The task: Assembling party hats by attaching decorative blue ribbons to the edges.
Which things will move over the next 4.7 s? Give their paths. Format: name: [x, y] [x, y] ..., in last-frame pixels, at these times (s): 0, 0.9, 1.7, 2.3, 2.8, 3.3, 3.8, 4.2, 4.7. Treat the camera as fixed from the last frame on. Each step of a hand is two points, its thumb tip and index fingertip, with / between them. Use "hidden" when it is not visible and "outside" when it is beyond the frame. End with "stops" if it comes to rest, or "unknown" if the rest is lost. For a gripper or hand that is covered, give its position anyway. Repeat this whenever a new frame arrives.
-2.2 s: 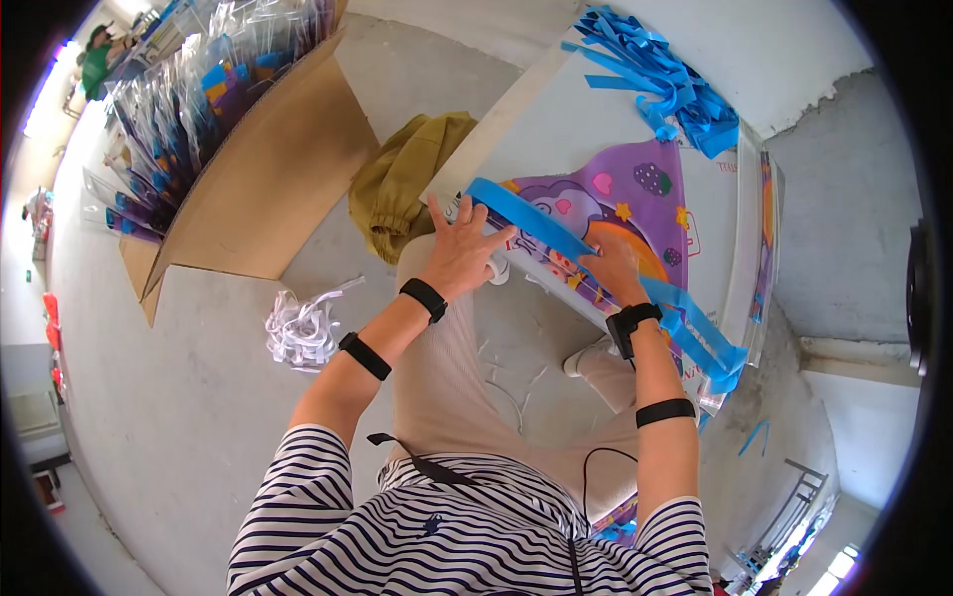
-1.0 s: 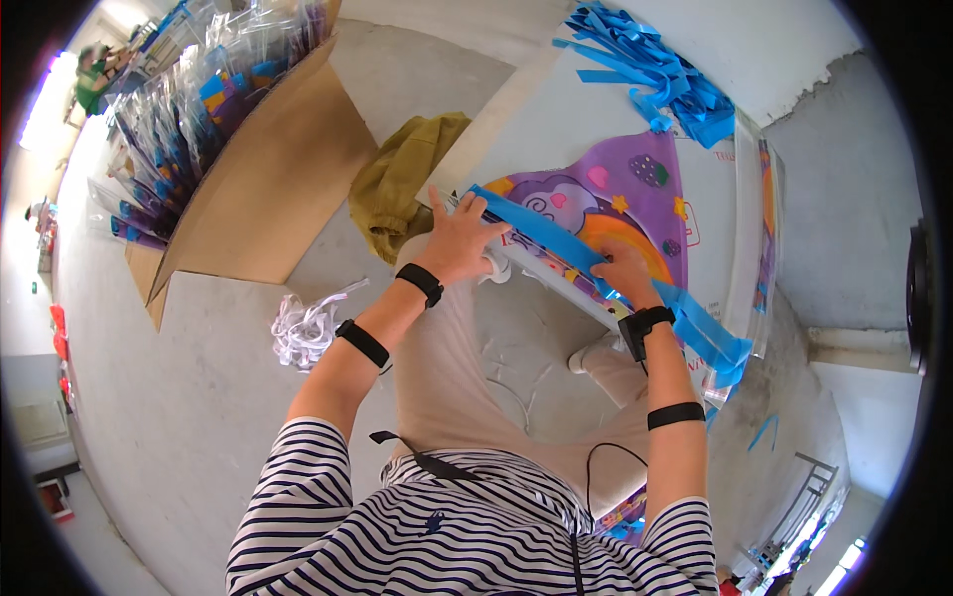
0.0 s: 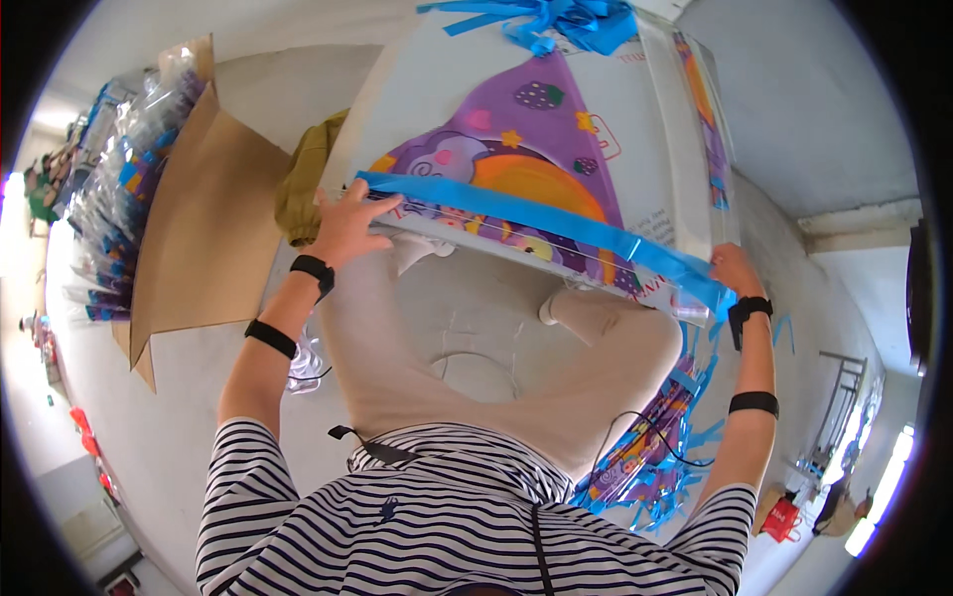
long blue ribbon: [554, 219] [511, 219] [513, 217] [513, 217] [513, 218] [516, 221] [522, 221] stops
left hand: [383, 247]/[395, 202] [384, 251]/[393, 216] [338, 195]/[349, 185] [342, 191]/[356, 182] [345, 203]/[356, 189] [348, 216]/[360, 203] [345, 211]/[359, 201] [344, 192]/[359, 180] [345, 189]/[355, 187]
right hand: [710, 270]/[713, 262] [381, 197]/[366, 191] [381, 206]/[364, 195] [383, 209]/[362, 191] [385, 206]/[358, 192] [383, 205]/[369, 185] [414, 190]/[412, 178] [416, 193]/[414, 180] [417, 193]/[412, 188]

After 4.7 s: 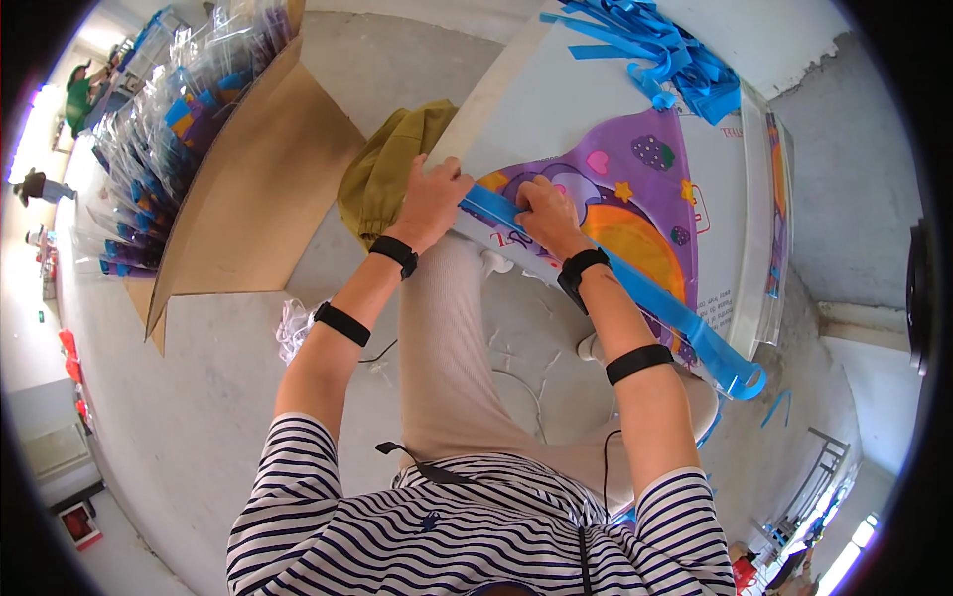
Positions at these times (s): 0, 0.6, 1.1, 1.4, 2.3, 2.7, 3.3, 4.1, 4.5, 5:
long blue ribbon: [625, 276] [626, 277] [625, 276] [625, 276] [622, 274] [638, 282] [649, 291] [677, 314] [674, 310] [670, 307]
left hand: [450, 190]/[462, 190] [442, 181]/[451, 183] [449, 211]/[458, 203] [499, 243]/[511, 223] [489, 243]/[510, 214] [483, 243]/[505, 212] [493, 237]/[511, 212] [674, 311]/[687, 300] [674, 312]/[688, 298] [649, 346]/[672, 325]
right hand: [524, 215]/[521, 209] [522, 220]/[525, 213] [523, 219]/[522, 213] [518, 218]/[517, 212] [698, 361]/[701, 329] [757, 384]/[765, 377] [718, 389]/[718, 391] [745, 396]/[739, 398] [736, 383]/[726, 387] [737, 379]/[706, 373]

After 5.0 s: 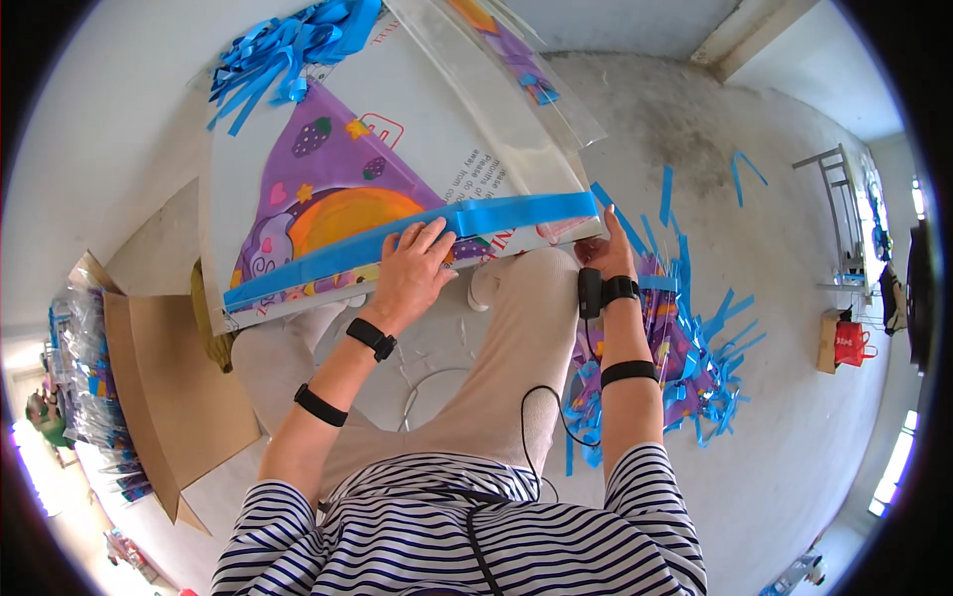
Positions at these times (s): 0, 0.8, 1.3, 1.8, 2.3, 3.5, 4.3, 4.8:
long blue ribbon: [451, 219] [427, 224] [292, 287] [291, 287] [285, 283] [294, 272] stops
left hand: [449, 273]/[448, 238] [462, 272]/[456, 230] [231, 221]/[271, 218] [189, 273]/[197, 270] [170, 263]/[178, 269] [195, 266]/[202, 267] [215, 288]/[218, 295] [233, 308]/[229, 307]
right hand: [613, 202]/[582, 226] [628, 157]/[632, 162] [290, 213]/[283, 208] [339, 215]/[331, 201] [360, 264]/[344, 252] [260, 301]/[241, 296] [269, 306]/[242, 298] [270, 305]/[244, 296]

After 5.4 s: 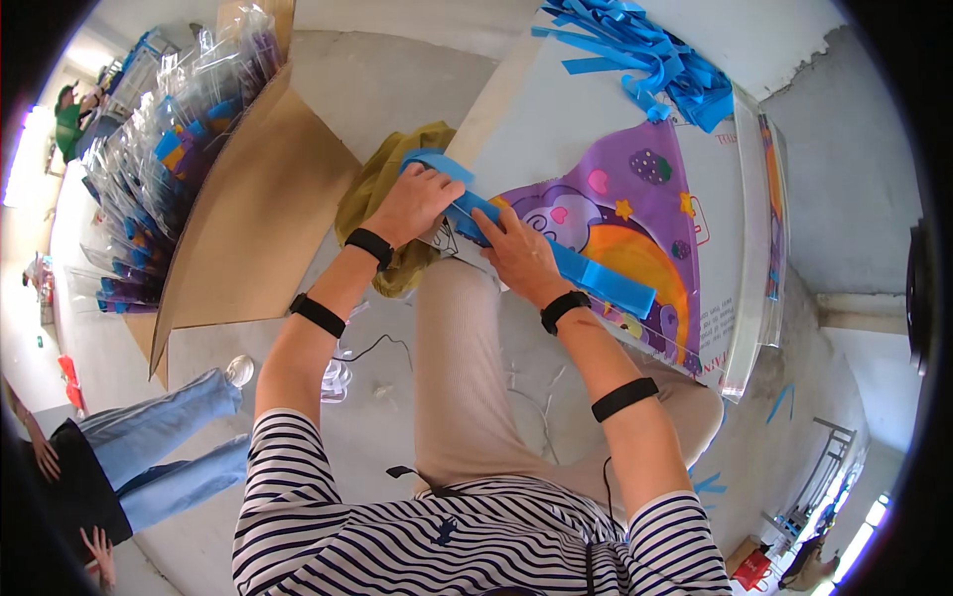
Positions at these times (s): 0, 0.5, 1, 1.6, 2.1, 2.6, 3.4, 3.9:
long blue ribbon: [558, 255] [554, 253] [560, 255] [557, 257] [552, 255] [550, 255] [556, 255] [538, 249]
left hand: [443, 199]/[452, 197] [414, 188]/[402, 177] [433, 184]/[424, 194] [433, 189]/[423, 204] [436, 165]/[429, 170] [462, 190]/[448, 190] [461, 207]/[456, 199] [469, 205]/[458, 200]
right hand: [487, 253]/[474, 211] [487, 252]/[474, 218] [489, 256]/[473, 225] [489, 252]/[467, 228] [488, 250]/[463, 229] [488, 249]/[463, 229] [518, 251]/[499, 230] [510, 279]/[506, 241]

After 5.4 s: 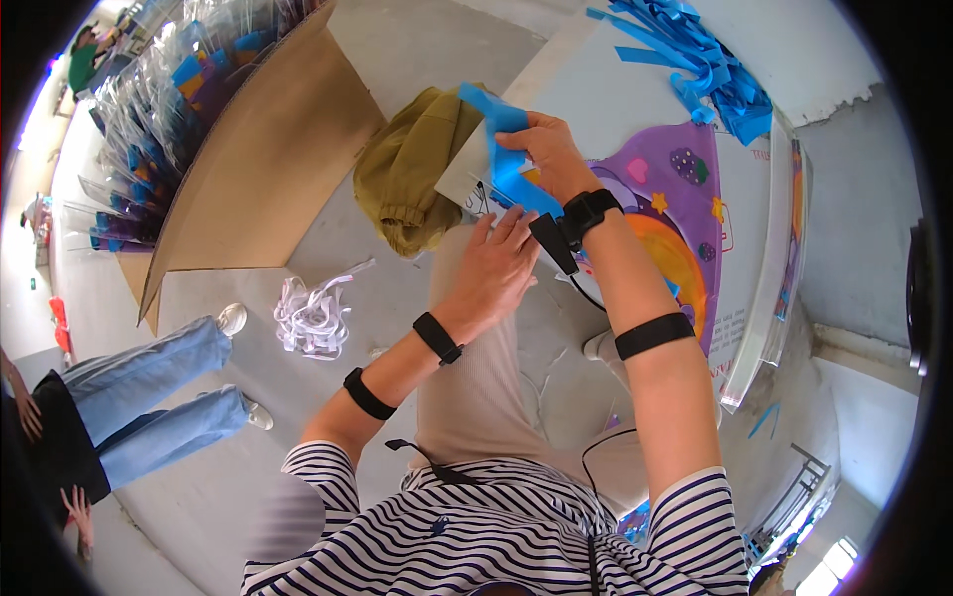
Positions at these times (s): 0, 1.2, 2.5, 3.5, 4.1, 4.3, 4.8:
long blue ribbon: [521, 186] [592, 245] [579, 233] [572, 230] [583, 239] stops
left hand: [528, 273]/[529, 238] [520, 267]/[518, 198] [521, 268]/[547, 218] [512, 237]/[509, 208] [527, 226]/[533, 194] [529, 228]/[530, 195] [535, 223]/[529, 192]
right hand: [495, 136]/[495, 123] [653, 229]/[653, 215] [637, 292]/[633, 272] [632, 295]/[632, 272] [637, 291]/[637, 276] [643, 287]/[644, 272] [634, 288]/[640, 278]

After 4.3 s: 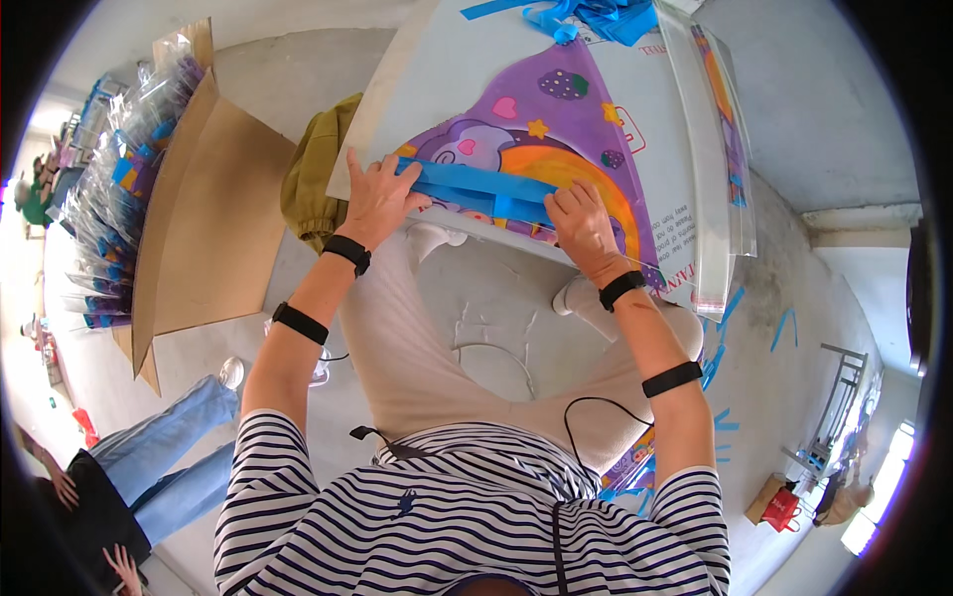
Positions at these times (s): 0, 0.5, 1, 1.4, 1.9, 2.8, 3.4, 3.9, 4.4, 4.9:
long blue ribbon: [476, 189] [481, 191] [497, 193] [494, 193] [492, 192] [490, 200] [477, 196] [481, 199] [484, 194] [515, 183]
left hand: [427, 200]/[417, 171] [431, 194]/[416, 169] [432, 192]/[416, 169] [431, 194]/[416, 167] [432, 194]/[417, 166] [427, 194]/[416, 172] [419, 207]/[419, 176] [409, 202]/[412, 171] [404, 183]/[411, 171] [407, 156]/[404, 158]
right hand: [557, 217]/[550, 202] [551, 222]/[553, 210] [573, 206]/[579, 200] [572, 203]/[583, 208] [576, 210]/[587, 209] [574, 225]/[566, 215] [550, 250]/[550, 232] [551, 246]/[551, 237] [568, 242]/[567, 236] [572, 218]/[579, 217]

